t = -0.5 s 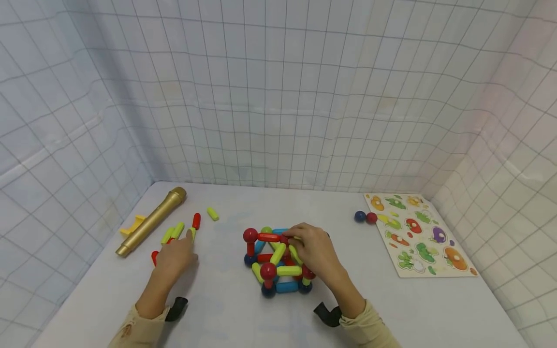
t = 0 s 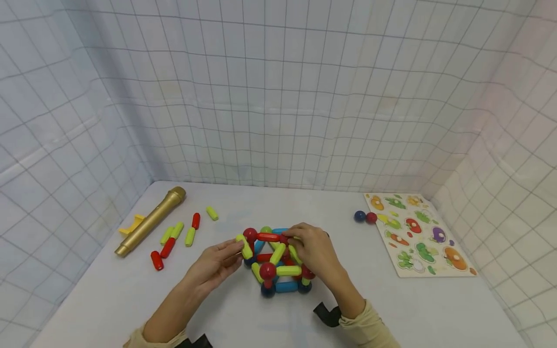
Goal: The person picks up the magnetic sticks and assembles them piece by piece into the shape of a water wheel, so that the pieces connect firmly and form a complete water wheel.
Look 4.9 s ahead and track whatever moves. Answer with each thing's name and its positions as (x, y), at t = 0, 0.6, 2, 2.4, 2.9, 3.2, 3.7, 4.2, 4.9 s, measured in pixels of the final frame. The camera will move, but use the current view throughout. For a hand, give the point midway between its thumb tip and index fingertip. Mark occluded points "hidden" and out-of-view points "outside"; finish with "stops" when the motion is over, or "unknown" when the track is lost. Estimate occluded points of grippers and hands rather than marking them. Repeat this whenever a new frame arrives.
magnetic stick-and-ball wheel structure: (278, 262) (278, 262) (284, 260) (285, 260) (285, 260) (283, 249) stops
lime green magnetic stick: (245, 246) (258, 252) (256, 253) (257, 254) (256, 253) (253, 255) (250, 262) (252, 268) (252, 273)
left hand: (233, 240) (240, 241) (237, 232) (239, 235) (240, 236) (237, 231) (237, 228) (238, 233) (236, 242)
right hand: (276, 238) (276, 238) (317, 232) (313, 236) (311, 239) (309, 237) (310, 243) (310, 251) (307, 257)

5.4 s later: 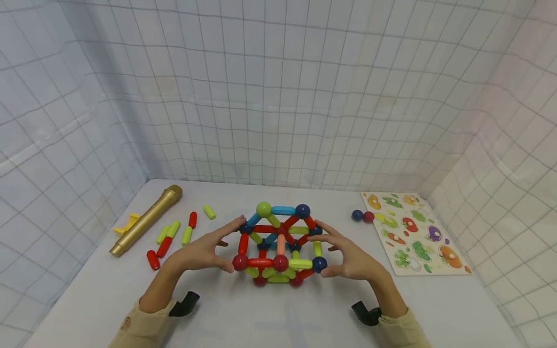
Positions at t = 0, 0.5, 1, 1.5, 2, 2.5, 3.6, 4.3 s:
lime green magnetic stick: (187, 235) (187, 235) (195, 237) (217, 225) (270, 253) (270, 254) (270, 254) hidden
red magnetic stick: (153, 259) (153, 259) (153, 259) (153, 259) (153, 259) (153, 259) (174, 231) (298, 252)
left hand: (232, 240) (176, 235) (184, 237) (214, 228) (263, 255) (234, 239) (178, 229) (287, 253)
right hand: (304, 256) (291, 265) (289, 267) (289, 266) (289, 266) (290, 266) (296, 266) (295, 266)

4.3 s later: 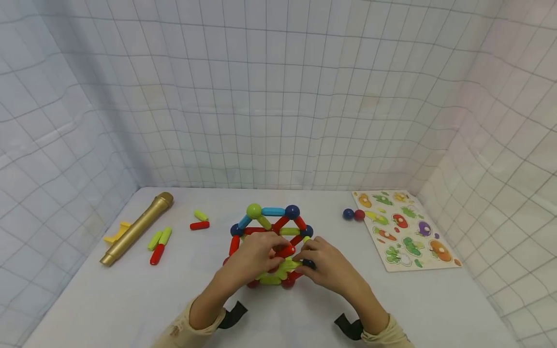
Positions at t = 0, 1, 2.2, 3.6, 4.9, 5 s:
red magnetic ball: (359, 216) (359, 216) (331, 216) (293, 248) stops
left hand: (277, 253) (275, 255) (274, 256) (255, 260) stops
right hand: (286, 267) (310, 231) (322, 216) (285, 250) (328, 216) (324, 213)

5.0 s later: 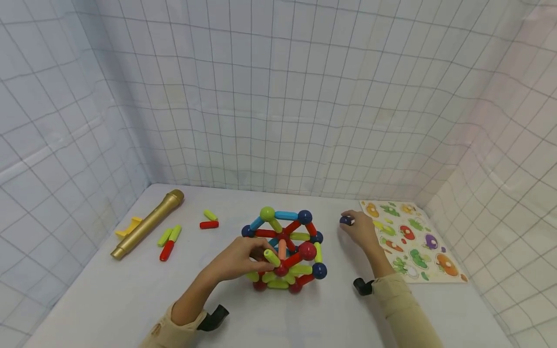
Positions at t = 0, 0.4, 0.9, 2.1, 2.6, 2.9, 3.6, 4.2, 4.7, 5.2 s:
dark blue magnetic ball: (346, 220) (335, 206) (278, 237) (263, 249) stops
red magnetic stick: (167, 250) (167, 250) (167, 250) (167, 250) (167, 250) hidden hidden hidden (212, 243) (250, 252)
lime green magnetic stick: (175, 233) (175, 233) (175, 233) (175, 233) (175, 233) (175, 233) (179, 233) (197, 239) (190, 246) (181, 255)
left hand: (266, 263) (266, 263) (268, 262) (266, 260) (245, 248) (177, 237) (160, 245) (175, 247) (206, 244) (245, 254)
right hand: (332, 220) (319, 206) (266, 240) (281, 254) (282, 257) (290, 255) stops

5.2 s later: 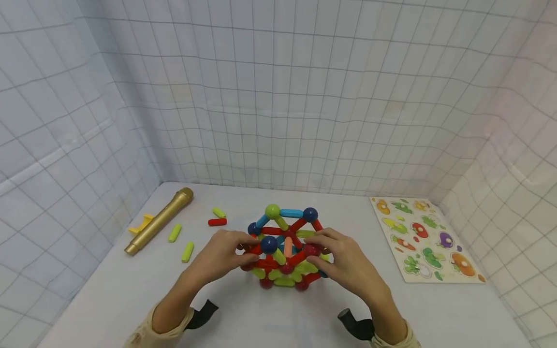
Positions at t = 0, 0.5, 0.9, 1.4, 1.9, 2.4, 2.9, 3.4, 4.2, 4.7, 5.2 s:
lime green magnetic stick: (187, 251) (187, 251) (187, 251) (187, 251) (192, 248) (240, 226) (286, 244) stops
left hand: (250, 251) (254, 251) (251, 252) (193, 241) (181, 249) (233, 229) (279, 248) (281, 249) (281, 250) (282, 251) (220, 196)
right hand: (296, 251) (296, 251) (295, 251) (294, 253) (295, 252) (296, 249) (295, 251) (297, 251) (295, 250) (311, 268) (310, 271)

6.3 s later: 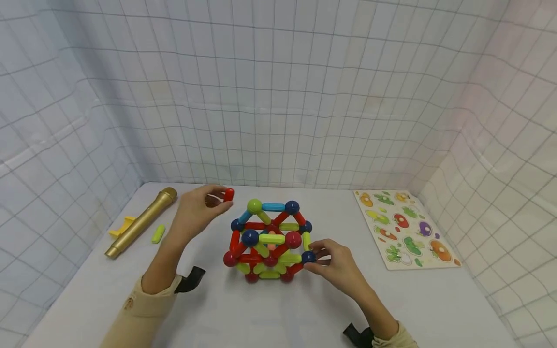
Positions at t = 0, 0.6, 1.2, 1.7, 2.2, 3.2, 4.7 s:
red magnetic stick: (229, 195) (308, 228) (298, 212) (308, 212) (310, 240) (306, 247) (300, 247)
left hand: (222, 199) (302, 229) (294, 213) (303, 214) (304, 244) (299, 246) (295, 248)

